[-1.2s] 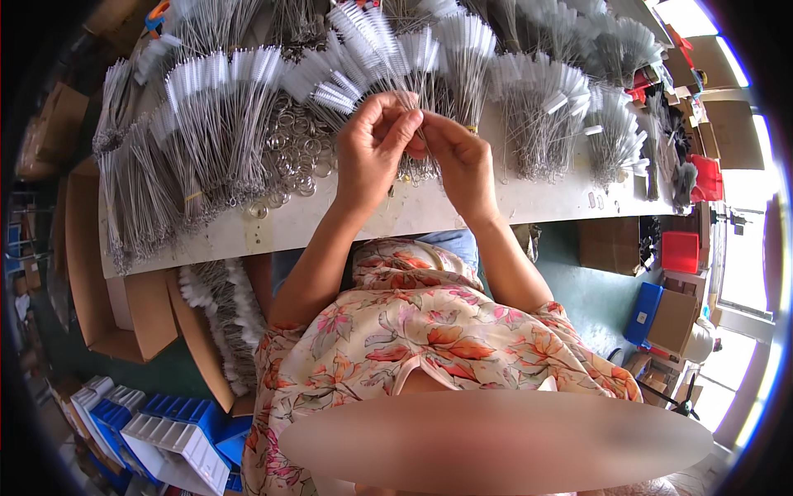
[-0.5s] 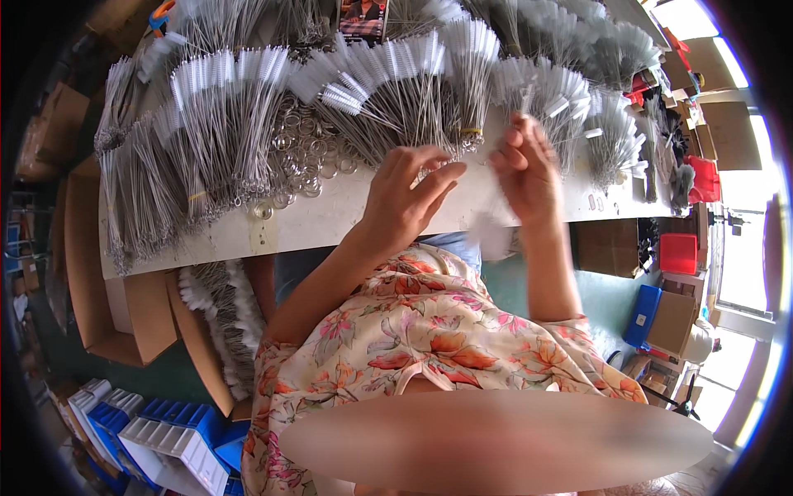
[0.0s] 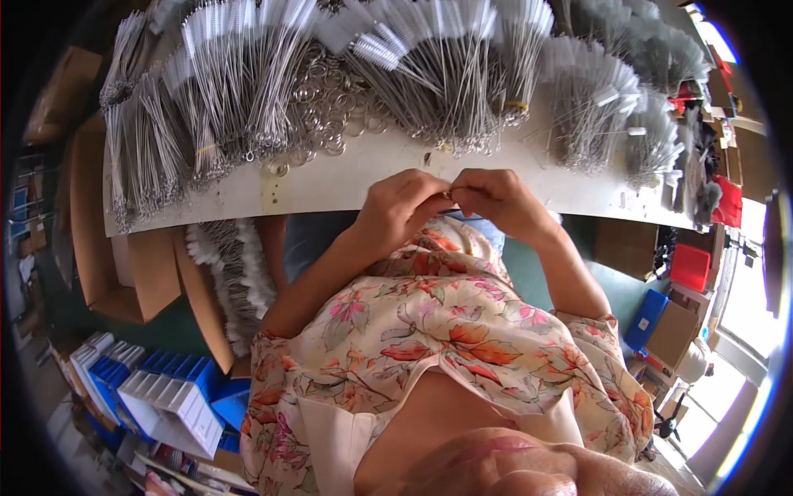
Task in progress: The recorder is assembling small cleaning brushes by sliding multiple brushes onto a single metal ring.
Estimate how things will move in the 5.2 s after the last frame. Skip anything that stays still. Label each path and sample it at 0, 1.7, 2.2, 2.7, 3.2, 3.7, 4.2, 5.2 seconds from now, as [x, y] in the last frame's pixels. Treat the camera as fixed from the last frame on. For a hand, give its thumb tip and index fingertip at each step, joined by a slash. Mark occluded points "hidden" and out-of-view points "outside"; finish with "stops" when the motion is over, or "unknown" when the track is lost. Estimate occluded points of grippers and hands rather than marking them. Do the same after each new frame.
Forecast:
bunch of white-bristled wire brushes: [463, 208] [432, 146] [409, 135] [397, 159] [394, 160] [440, 175] [426, 177] [426, 177]
metal ring: [445, 195] [395, 148] [403, 134] [386, 147] [388, 151] [340, 187] [333, 187] [333, 187]
bunch of white-bristled wire brushes: hidden hidden hidden hidden hidden hidden [208, 31] [111, 137]
left hand: [449, 208]/[450, 186] [392, 159]/[401, 126] [396, 140]/[406, 103] [382, 155]/[384, 121] [379, 155]/[391, 126] [259, 62]/[243, 73] [227, 60]/[219, 66] [125, 159]/[125, 164]
right hand: [459, 197]/[458, 201] [444, 154]/[430, 151] [433, 127]/[418, 133] [416, 159]/[409, 158] [408, 160]/[406, 159] [366, 192]/[362, 184] [468, 38]/[475, 39] [616, 104]/[614, 105]

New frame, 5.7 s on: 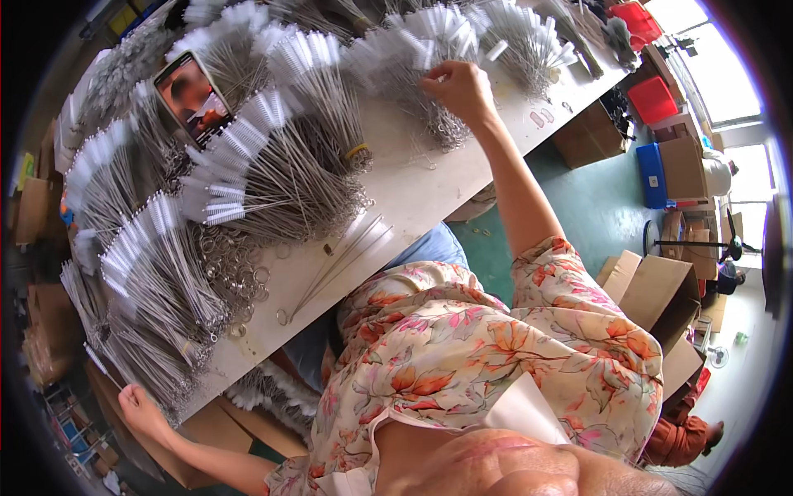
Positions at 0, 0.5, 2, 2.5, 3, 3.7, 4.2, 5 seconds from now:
bunch of white-bristled wire brushes: [339, 263] [339, 263] [339, 263] [339, 263] [339, 263] [296, 310] [308, 319] [316, 319]
metal ring: [283, 317] [283, 317] hidden hidden hidden [274, 325] [288, 332] [267, 332]
bunch of white-bristled wire brushes: [107, 371] [93, 360] [329, 335] [367, 266] [493, 170] [321, 320] [326, 325] [271, 335]
left hand: [131, 383]/[131, 383] [119, 381]/[110, 368] [313, 266]/[293, 263] [380, 339]/[277, 227] [268, 304]/[253, 296] [263, 328]/[261, 316] [278, 343]/[281, 329] [257, 341]/[239, 322]
right hand: [423, 84]/[431, 79] [571, 12]/[564, 13] [288, 209]/[263, 236] [322, 292]/[319, 297] [443, 199]/[433, 200] [317, 318]/[310, 317] [323, 323]/[327, 326] [271, 333]/[273, 330]

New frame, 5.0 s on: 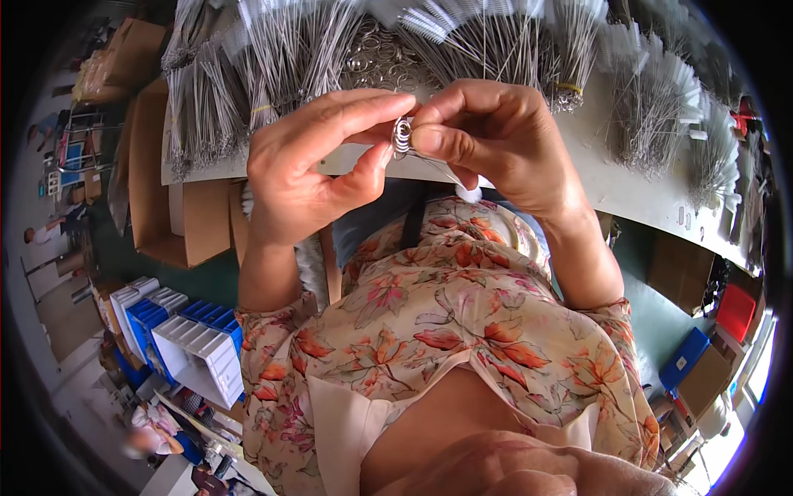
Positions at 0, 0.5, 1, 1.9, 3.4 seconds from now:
bunch of white-bristled wire brushes: [446, 171] [419, 176] [413, 181] [323, 202] [241, 225]
metal ring: [399, 134] [387, 145] [385, 152] [327, 158] [226, 208]
bunch of white-bristled wire brushes: [411, 136] [398, 153] [399, 151] [325, 201] [251, 213]
left hand: [384, 131]/[399, 92] [375, 148]/[381, 110] [372, 152]/[382, 116] [302, 152]/[323, 152] [218, 220]/[224, 210]
right hand: [417, 133]/[415, 135] [410, 150]/[410, 148] [408, 144]/[402, 141] [358, 160]/[361, 160] [224, 196]/[230, 205]

